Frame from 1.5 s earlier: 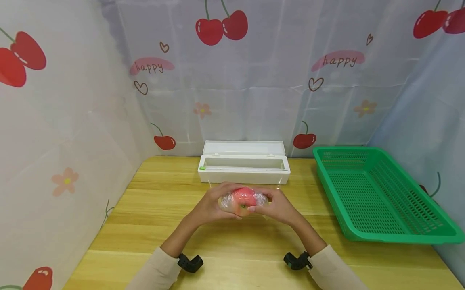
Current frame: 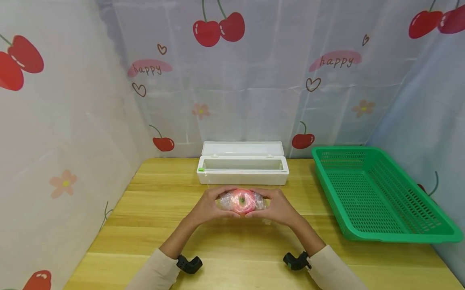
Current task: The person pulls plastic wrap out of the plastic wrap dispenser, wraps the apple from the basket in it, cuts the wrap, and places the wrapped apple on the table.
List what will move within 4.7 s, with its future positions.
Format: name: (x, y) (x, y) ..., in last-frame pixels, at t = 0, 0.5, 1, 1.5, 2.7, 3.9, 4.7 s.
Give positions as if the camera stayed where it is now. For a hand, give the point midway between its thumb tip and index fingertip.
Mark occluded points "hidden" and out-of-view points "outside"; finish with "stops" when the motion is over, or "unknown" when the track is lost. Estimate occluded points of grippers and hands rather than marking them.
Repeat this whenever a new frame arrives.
red apple: (243, 202) (243, 203) (243, 207) (243, 211) stops
clear plastic wrap sheet: (257, 201) (256, 202) (249, 199) (245, 196) (243, 196) stops
left hand: (240, 203) (240, 203) (241, 209) (242, 213) (242, 210) (207, 167) (207, 168)

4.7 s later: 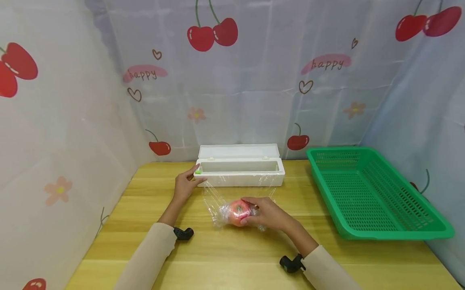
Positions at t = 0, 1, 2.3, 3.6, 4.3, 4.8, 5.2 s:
small green slide cutter: (198, 172) (198, 172) (196, 172) (205, 172) (216, 172) (225, 172) (231, 172)
right hand: (243, 210) (219, 180) (200, 172) (214, 170) (226, 169) (235, 168) (240, 169)

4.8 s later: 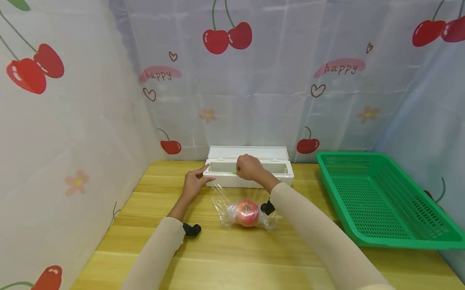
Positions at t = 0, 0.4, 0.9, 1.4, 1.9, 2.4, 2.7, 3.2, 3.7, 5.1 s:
small green slide cutter: (235, 172) (241, 173) (245, 173) (248, 173) (252, 173) (262, 173) (267, 173) (270, 174) (271, 174) (276, 173)
right hand: (245, 169) (250, 170) (254, 171) (257, 172) (261, 171) (272, 172) (276, 173) (280, 174) stops

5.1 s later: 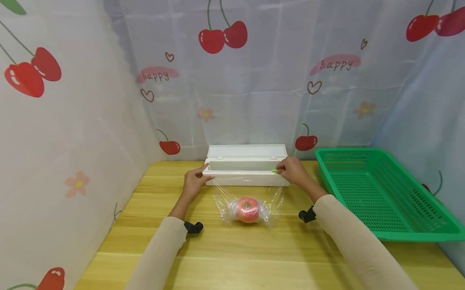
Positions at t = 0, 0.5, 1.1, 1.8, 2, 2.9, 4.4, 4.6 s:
clear plastic wrap sheet: (248, 198) (248, 198) (248, 198) (248, 198) (248, 198) (248, 197) (251, 208) (250, 208)
small green slide cutter: (275, 171) (283, 170) (287, 171) stops
left hand: (212, 170) (213, 170) (213, 170) (213, 170) (211, 169) (216, 179) (213, 207) (214, 210)
right hand: (278, 170) (287, 169) (293, 169) (294, 168) (293, 175) (283, 179) (293, 207) (293, 208)

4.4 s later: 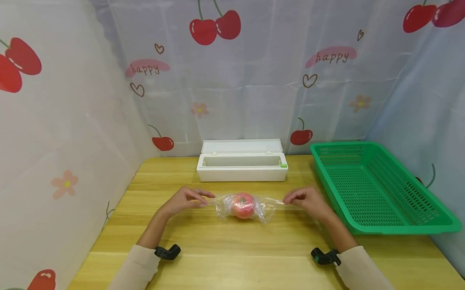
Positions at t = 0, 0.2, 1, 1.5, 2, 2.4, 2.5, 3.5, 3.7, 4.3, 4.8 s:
red apple: (243, 205) (243, 205) (243, 205) (243, 205) (243, 205) (243, 205) (244, 205) (245, 195) (246, 194) (248, 189) (248, 188)
clear plastic wrap sheet: (246, 205) (245, 205) (245, 206) (245, 206) (244, 206) (244, 205) (244, 205) (245, 195) (246, 194) (248, 189) (248, 188)
left hand: (208, 204) (208, 208) (213, 186) (240, 193) (243, 201) (245, 202) (245, 202) (245, 194) (245, 193) (244, 187) (244, 186)
right hand: (288, 202) (288, 204) (282, 190) (260, 193) (250, 204) (249, 204) (249, 205) (249, 196) (250, 194) (253, 188) (254, 187)

